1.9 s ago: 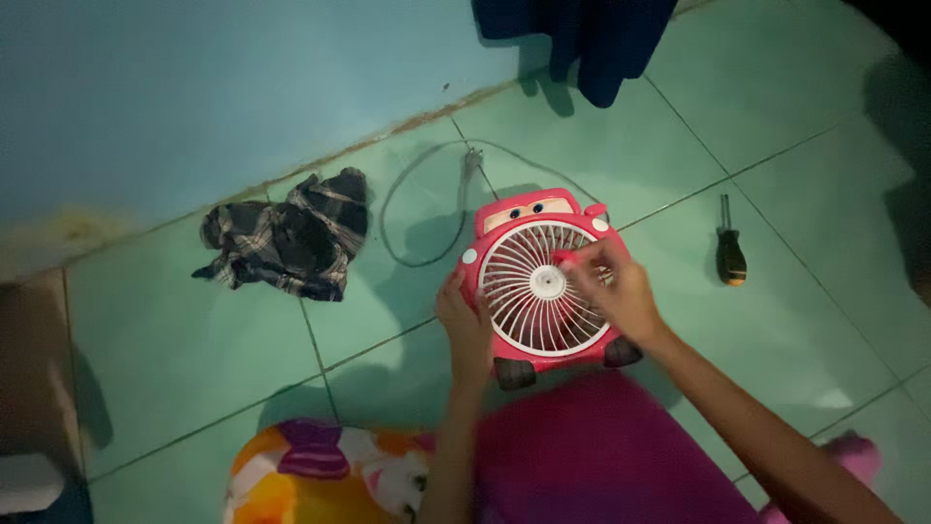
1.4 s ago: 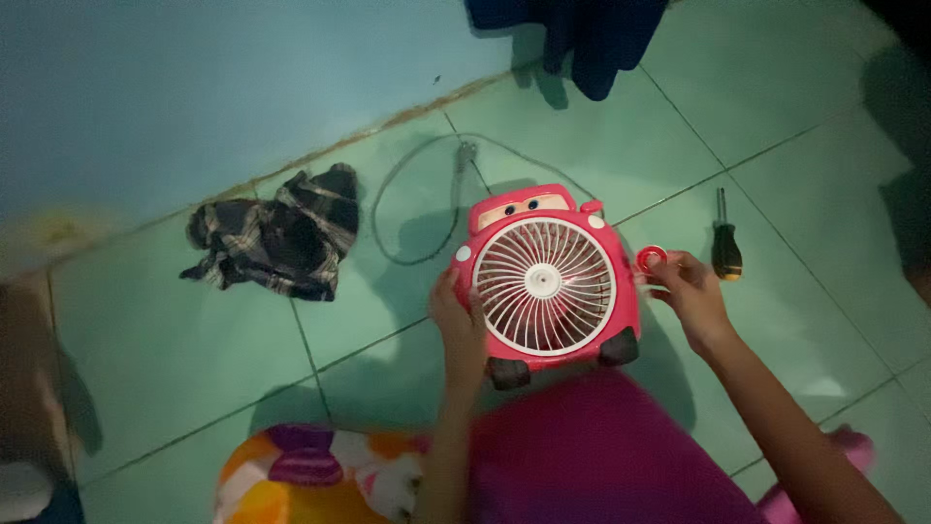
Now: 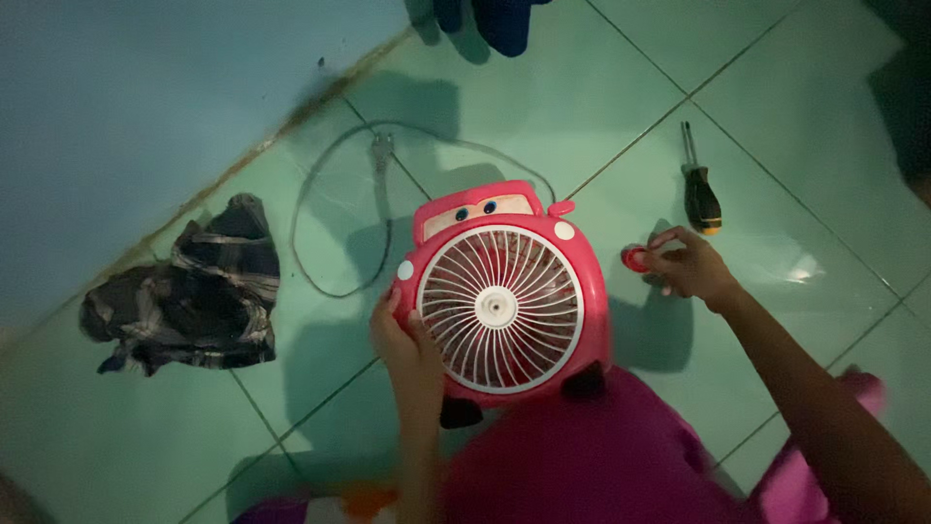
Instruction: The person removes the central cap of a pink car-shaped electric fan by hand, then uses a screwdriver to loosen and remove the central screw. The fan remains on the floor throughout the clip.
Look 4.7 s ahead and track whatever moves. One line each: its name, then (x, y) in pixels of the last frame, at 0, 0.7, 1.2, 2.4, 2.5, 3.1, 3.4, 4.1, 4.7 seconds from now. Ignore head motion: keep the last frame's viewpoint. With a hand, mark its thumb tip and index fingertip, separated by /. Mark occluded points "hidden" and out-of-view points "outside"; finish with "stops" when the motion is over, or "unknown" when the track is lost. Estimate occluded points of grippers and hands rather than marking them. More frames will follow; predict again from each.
black and orange screwdriver: (700, 189) (700, 189) (700, 189) (706, 180) (714, 169) (592, 255) (542, 267) (496, 279) (499, 286)
left hand: (415, 311)/(395, 291) (413, 311)/(393, 293) (416, 317)/(398, 298) (425, 319)/(404, 299) (424, 320)/(403, 299) (426, 327)/(403, 311) (427, 326)/(401, 308) (427, 329)/(395, 307) (415, 312)/(398, 291)
right hand: (641, 260)/(658, 248) (634, 262)/(644, 260) (635, 265)/(639, 269) (701, 195)/(731, 183) (717, 174)/(734, 184) (589, 265)/(594, 253) (525, 288)/(545, 265) (458, 297)/(485, 254) (479, 308)/(499, 266)

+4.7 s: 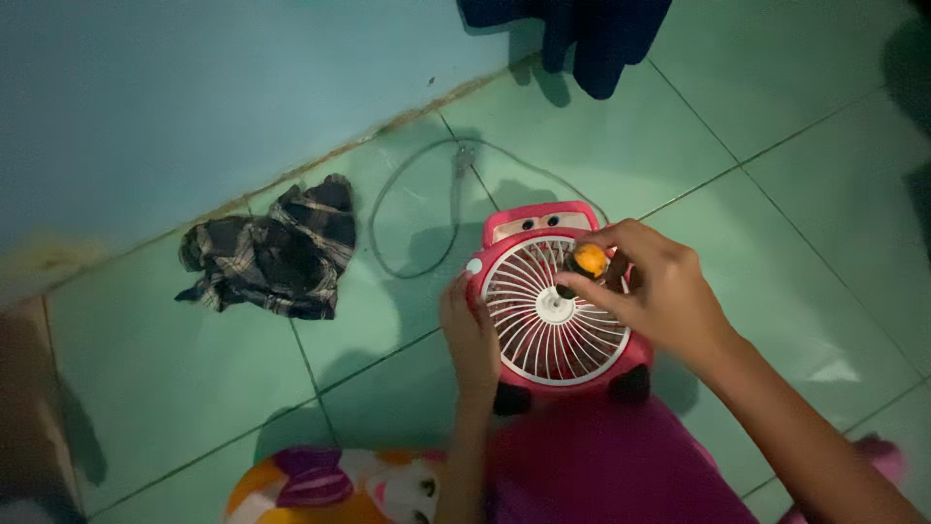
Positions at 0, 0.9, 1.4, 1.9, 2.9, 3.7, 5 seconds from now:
black and orange screwdriver: (579, 271) (582, 279) (588, 275) (585, 257) (578, 290) (579, 282) (591, 282)
left hand: (479, 293)/(466, 272) (481, 296)/(454, 274) (480, 294)/(466, 272) (480, 295)/(457, 269) (485, 302)/(460, 277) (485, 302)/(458, 282) (532, 300)/(475, 265)
right hand: (565, 282)/(587, 249) (557, 289)/(582, 253) (593, 295)/(599, 252) (562, 254)/(589, 227) (567, 320)/(555, 248) (569, 272)/(581, 244) (586, 252)/(580, 238)

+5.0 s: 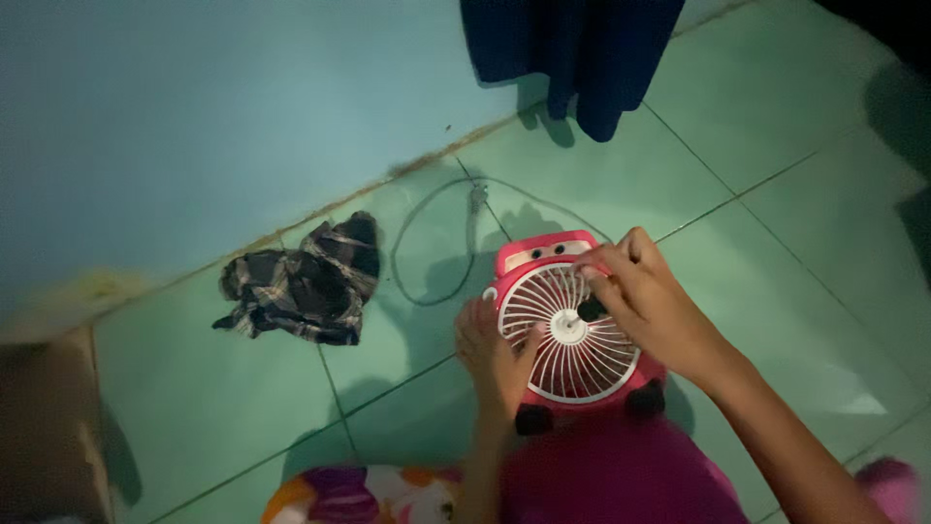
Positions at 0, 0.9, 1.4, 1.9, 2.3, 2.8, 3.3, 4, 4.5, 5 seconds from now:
black and orange screwdriver: (594, 307) (604, 312) (601, 320) (600, 318) (588, 310) (599, 313) (584, 321) (590, 338) (583, 330) (594, 320)
left hand: (540, 327)/(486, 295) (548, 336)/(526, 302) (548, 334)/(505, 299) (547, 332)/(505, 298) (543, 332)/(512, 299) (544, 332)/(515, 295) (545, 336)/(507, 308) (548, 335)/(507, 301) (545, 335)/(515, 297) (548, 333)/(509, 293)
right hand: (588, 280)/(582, 267) (633, 311)/(615, 291) (601, 329)/(628, 298) (605, 336)/(622, 303) (617, 317)/(596, 290) (600, 337)/(607, 308) (594, 345)/(604, 307) (581, 358)/(584, 333) (585, 350)/(602, 315) (599, 330)/(597, 311)

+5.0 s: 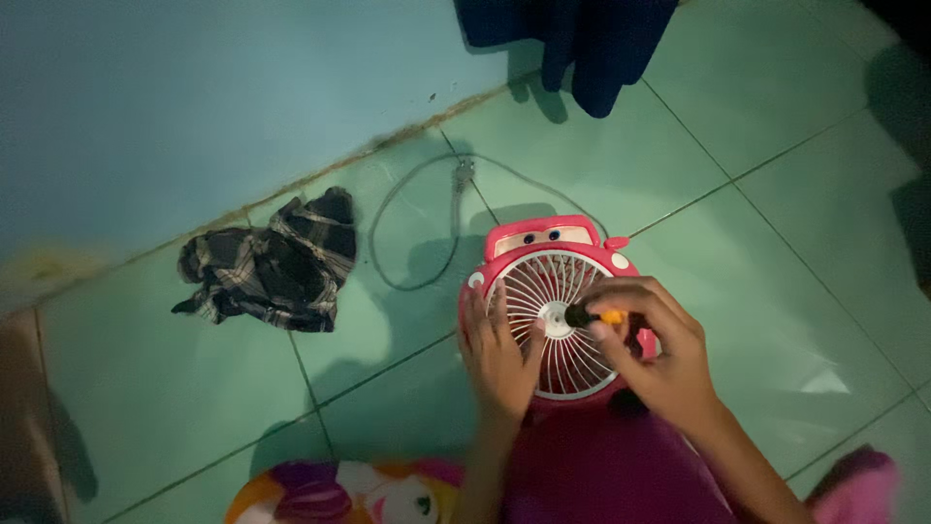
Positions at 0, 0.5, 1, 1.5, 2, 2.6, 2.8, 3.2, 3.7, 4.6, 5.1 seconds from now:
black and orange screwdriver: (592, 314) (596, 309) (589, 314) (587, 305) (589, 295) (597, 295) (585, 304) (598, 315) (597, 306) (597, 318) (601, 311)
right hand: (597, 325)/(596, 305) (611, 317)/(619, 288) (587, 336)/(590, 306) (609, 323)/(597, 290) (582, 288)/(601, 261) (591, 290)/(639, 275) (563, 326)/(581, 265) (580, 320)/(601, 284) (585, 292)/(602, 276) (574, 329)/(586, 303) (598, 337)/(595, 292)

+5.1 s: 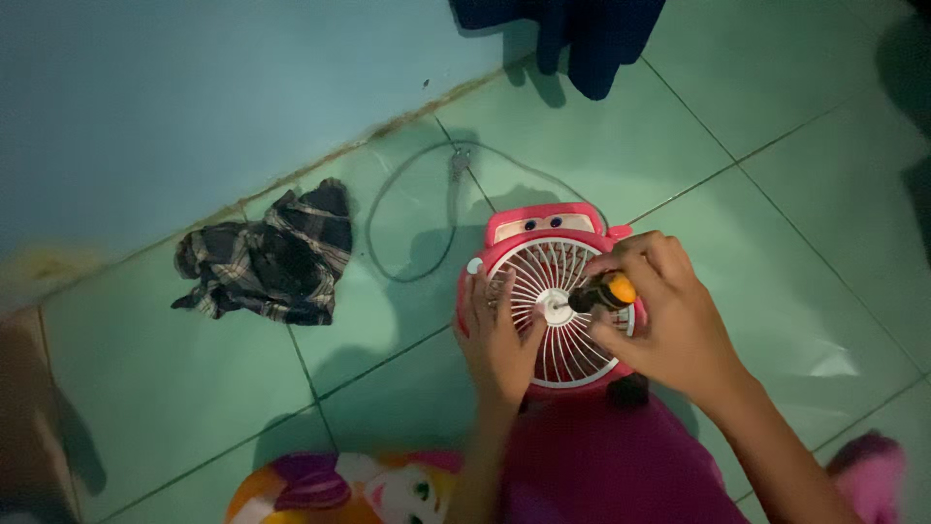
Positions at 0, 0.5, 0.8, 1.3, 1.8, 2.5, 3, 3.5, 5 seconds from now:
black and orange screwdriver: (601, 294) (595, 292) (580, 288) (590, 283) (600, 288) (593, 289) (596, 286) (594, 296) (602, 296)
left hand: (543, 313)/(506, 271) (540, 315)/(505, 273) (539, 313)/(506, 273) (538, 311)/(505, 272) (557, 329)/(541, 291) (562, 321)/(549, 303) stops
right hand: (598, 321)/(594, 275) (585, 311)/(607, 258) (590, 318)/(585, 267) (587, 313)/(599, 262) (582, 304)/(611, 252) (598, 321)/(592, 265) (584, 279)/(603, 255) (576, 307)/(587, 264) (619, 288)/(603, 267)

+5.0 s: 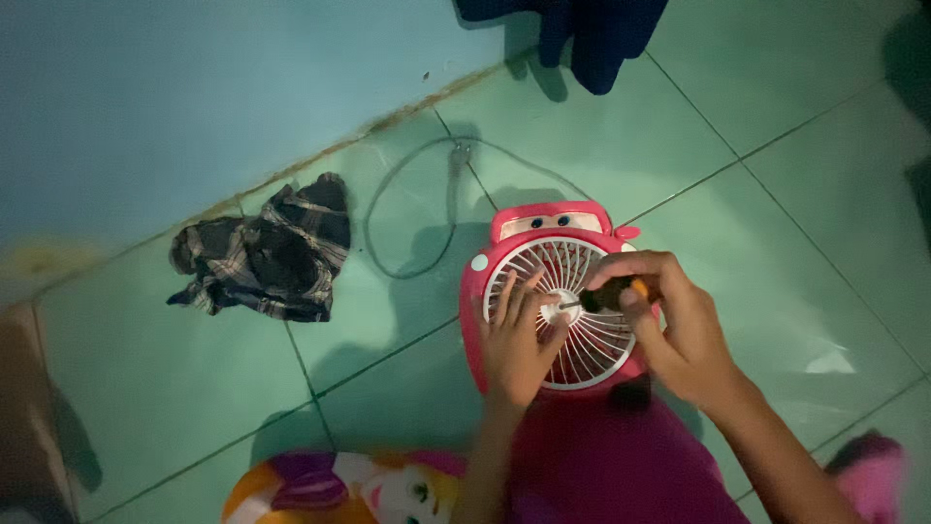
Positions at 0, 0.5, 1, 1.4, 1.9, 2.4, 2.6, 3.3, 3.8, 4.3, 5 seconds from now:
black and orange screwdriver: (608, 295) (605, 297) (592, 289) (597, 280) (607, 280) (605, 279) (607, 282) (597, 287) (600, 299) (602, 283) (602, 281)
right hand: (626, 288)/(609, 266) (572, 300)/(619, 267) (575, 305)/(590, 258) (576, 300)/(610, 261) (580, 298)/(609, 266) (582, 294)/(611, 269) (581, 298)/(610, 267) (579, 304)/(601, 270) (590, 286)/(585, 284) (615, 289)/(616, 263) (617, 283)/(610, 253)

